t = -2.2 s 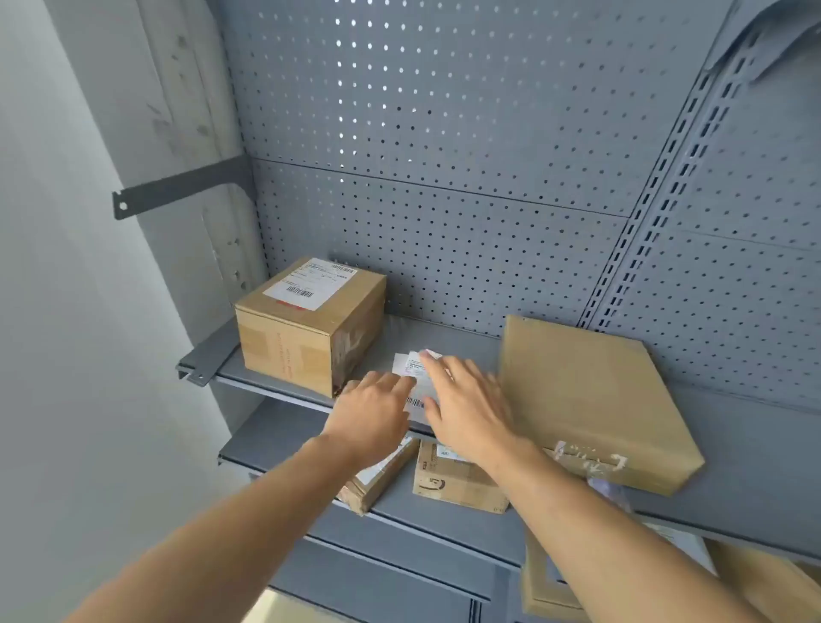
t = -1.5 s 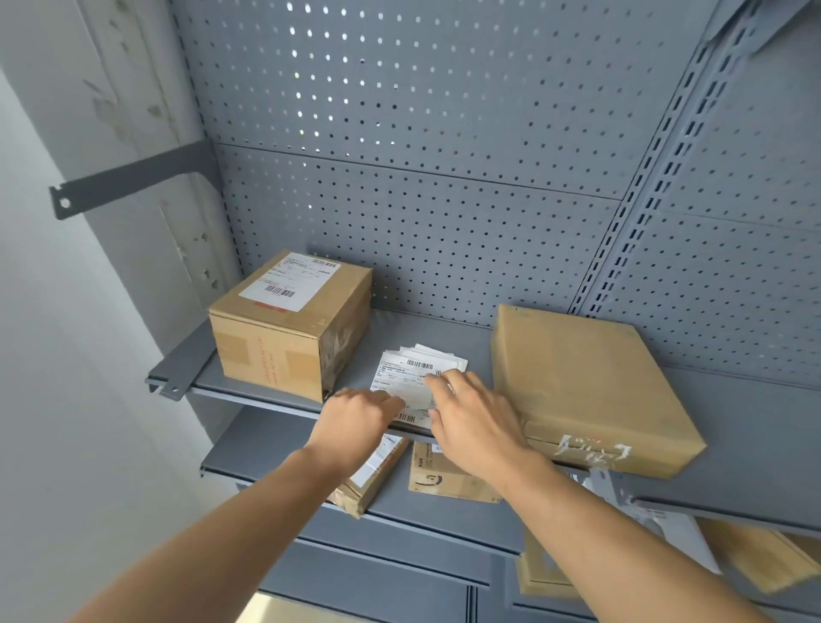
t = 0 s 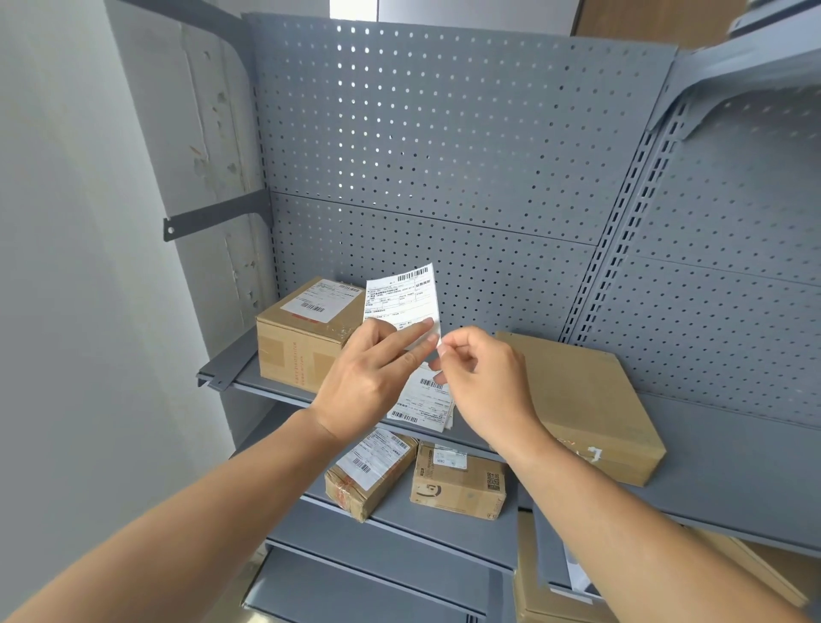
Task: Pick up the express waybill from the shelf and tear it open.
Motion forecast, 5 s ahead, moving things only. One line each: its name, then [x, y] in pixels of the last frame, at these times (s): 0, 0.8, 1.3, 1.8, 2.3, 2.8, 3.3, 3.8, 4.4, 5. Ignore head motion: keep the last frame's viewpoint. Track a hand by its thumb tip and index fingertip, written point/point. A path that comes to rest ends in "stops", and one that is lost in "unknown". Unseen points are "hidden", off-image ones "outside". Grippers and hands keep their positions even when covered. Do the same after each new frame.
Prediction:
white printed express waybill: [402, 308] [431, 366] [459, 349] [494, 329] [496, 325] [510, 319] [528, 301] [523, 297] [517, 312] [485, 331]
translucent backing paper: hidden hidden hidden hidden hidden [502, 337] [531, 324] [542, 299] [545, 297] [571, 295]
left hand: [405, 349]/[429, 329] [432, 347]/[436, 340] [440, 347]/[447, 335] [447, 339]/[455, 337] [445, 326]/[447, 327] [449, 339]/[448, 342] [471, 353]/[471, 357] [462, 353]/[463, 358] [451, 362]/[451, 369] [415, 350]/[417, 357]
right hand: [444, 349]/[436, 353] [444, 348]/[442, 349] [455, 344]/[449, 347] [462, 340]/[458, 345] [481, 345]/[484, 351] [523, 347]/[526, 350] [530, 324]/[533, 328] [545, 300]/[549, 303] [577, 274]/[582, 280] [629, 274]/[629, 277]

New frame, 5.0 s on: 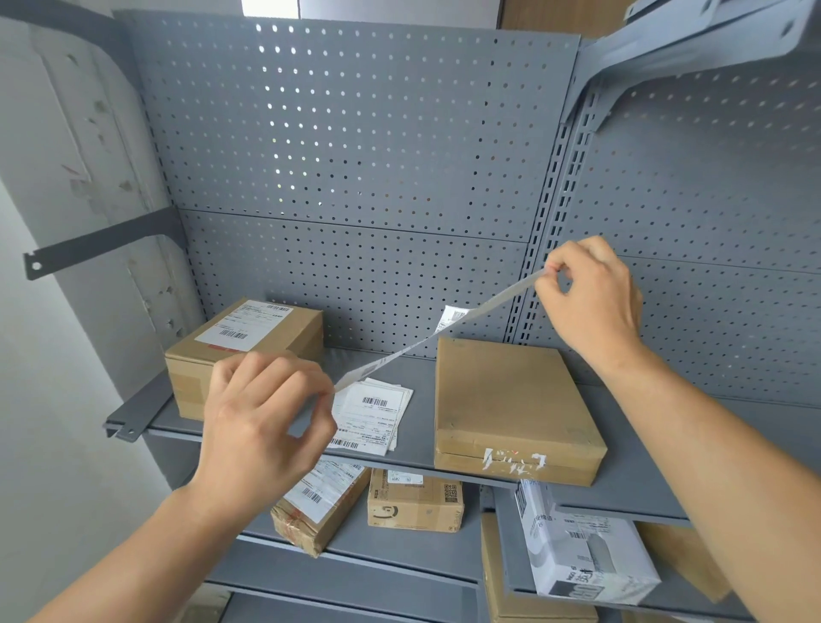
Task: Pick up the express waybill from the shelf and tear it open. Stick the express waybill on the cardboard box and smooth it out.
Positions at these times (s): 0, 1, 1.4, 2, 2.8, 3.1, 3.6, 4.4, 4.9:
white printed express waybill: [400, 353] [378, 422] [439, 377] [551, 366] [538, 339] [496, 313] [442, 307] [473, 283] [513, 293]
translucent backing paper: [494, 302] [552, 286] [589, 338] [645, 393] [608, 396] stops
left hand: [316, 387]/[322, 392] [296, 374]/[302, 372] [372, 343]/[375, 339] [505, 333]/[507, 330] [495, 306]/[497, 303] [460, 283]/[464, 281] [406, 273]/[409, 273] [434, 281]/[432, 255] [483, 299]/[482, 293]
right hand: [549, 275]/[550, 278] [564, 299]/[565, 302] [612, 335]/[613, 338] [676, 387]/[675, 392] [618, 335]/[615, 315] [535, 290]/[530, 269] [468, 283]/[461, 281] [497, 280]/[498, 259] [534, 310]/[548, 268]

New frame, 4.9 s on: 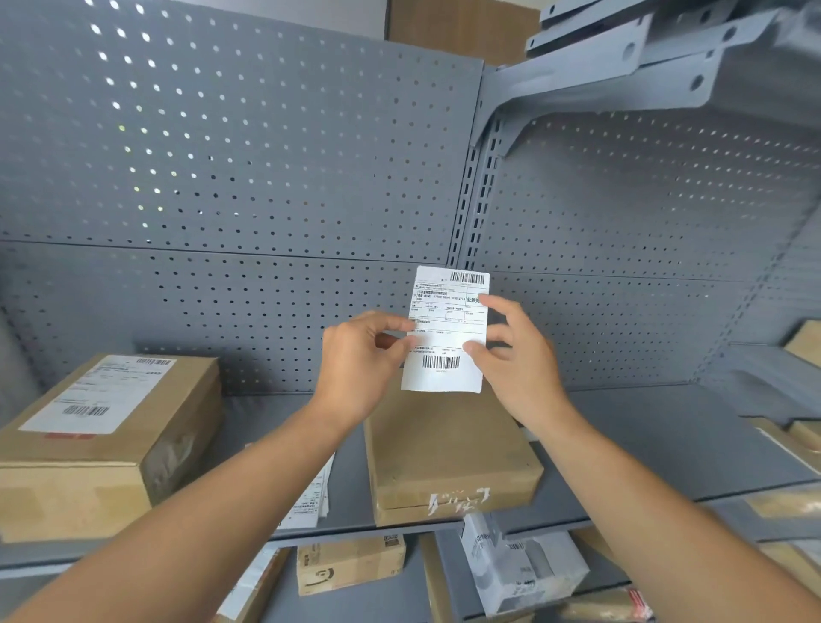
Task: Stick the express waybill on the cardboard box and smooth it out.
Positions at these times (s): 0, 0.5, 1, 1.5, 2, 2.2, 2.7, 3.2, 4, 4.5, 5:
white printed express waybill: [446, 329] [431, 378] [427, 399] [426, 402] [427, 404] [427, 404] [426, 405] [426, 414] stops
left hand: [416, 338]/[414, 331] [404, 407]/[406, 375] [403, 435]/[400, 400] [404, 436]/[398, 403] [406, 440]/[401, 401] [404, 439]/[400, 400] [404, 441]/[402, 414] [416, 429]/[392, 405] [415, 427]/[391, 406] [392, 435]/[390, 406] [422, 400]/[391, 388]
right hand: [469, 344]/[479, 299] [456, 390]/[454, 360] [449, 409]/[445, 375] [449, 413]/[445, 377] [453, 418]/[450, 384] [453, 420]/[447, 395] [453, 428]/[447, 408] [440, 422]/[457, 392] [443, 426]/[456, 398] [471, 427]/[461, 402] [452, 391]/[477, 376]

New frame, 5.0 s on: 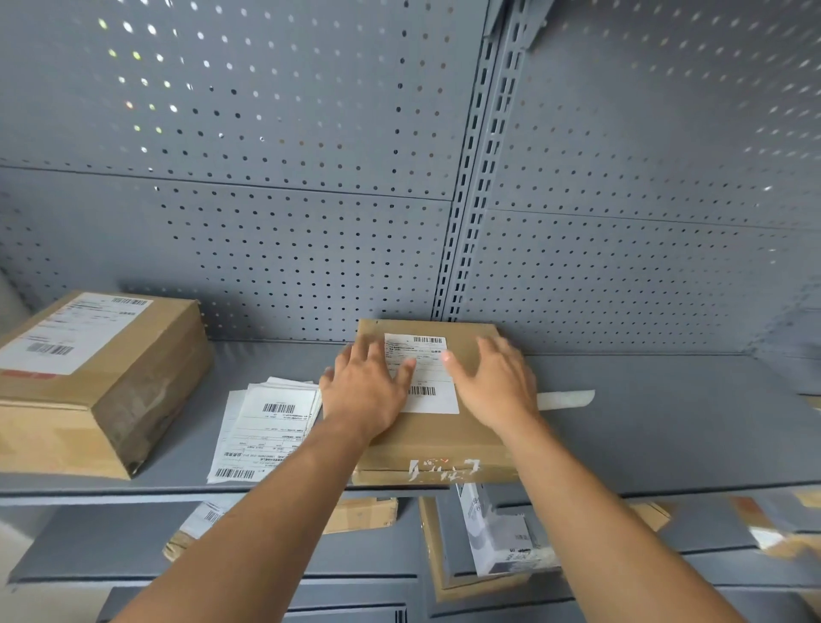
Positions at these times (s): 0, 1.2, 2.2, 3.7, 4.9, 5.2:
left hand: [411, 357]/[382, 342] [371, 380]/[387, 352] [380, 370]/[381, 339] [392, 329]/[380, 320] [392, 324]/[374, 321] [409, 319]/[385, 318]
right hand: [446, 349]/[480, 334] [469, 371]/[467, 351] [458, 362]/[461, 333] [437, 336]/[460, 322] [438, 329]/[456, 325] [410, 321]/[449, 321]

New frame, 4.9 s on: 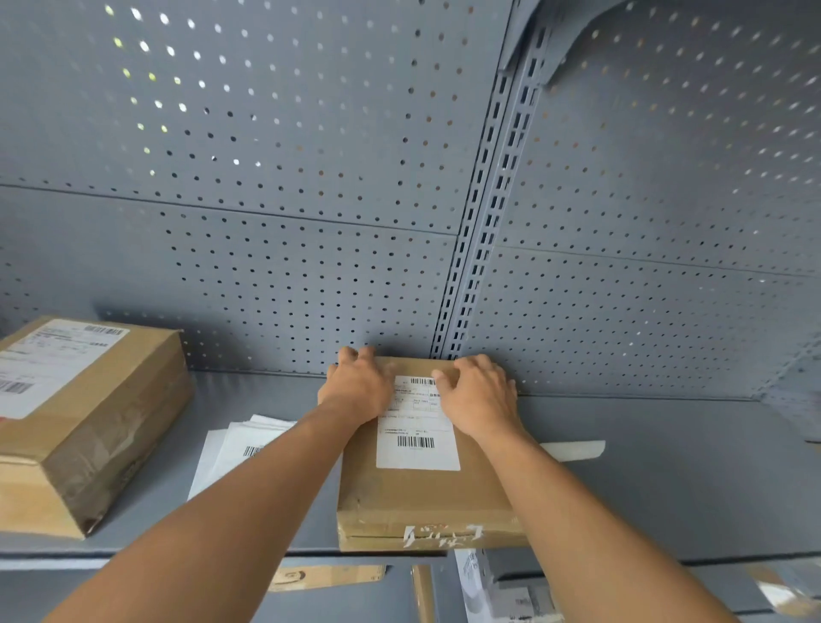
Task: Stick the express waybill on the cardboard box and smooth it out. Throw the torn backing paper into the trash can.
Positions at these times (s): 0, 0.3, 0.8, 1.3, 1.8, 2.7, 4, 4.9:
translucent backing paper: [571, 451] [571, 451] [571, 451] [571, 451] [571, 451] [591, 455] [708, 444] outside
left hand: [389, 362]/[370, 356] [407, 357]/[382, 353] [379, 361]/[388, 356] [390, 362]/[391, 354] [439, 354]/[438, 340] [564, 462]/[576, 424] [710, 444]/[695, 406] outside
right hand: [439, 369]/[457, 364] [409, 360]/[450, 358] [459, 365]/[446, 355] [444, 368]/[449, 358] [484, 362]/[491, 342] [703, 482]/[707, 439] [731, 450]/[758, 411] outside

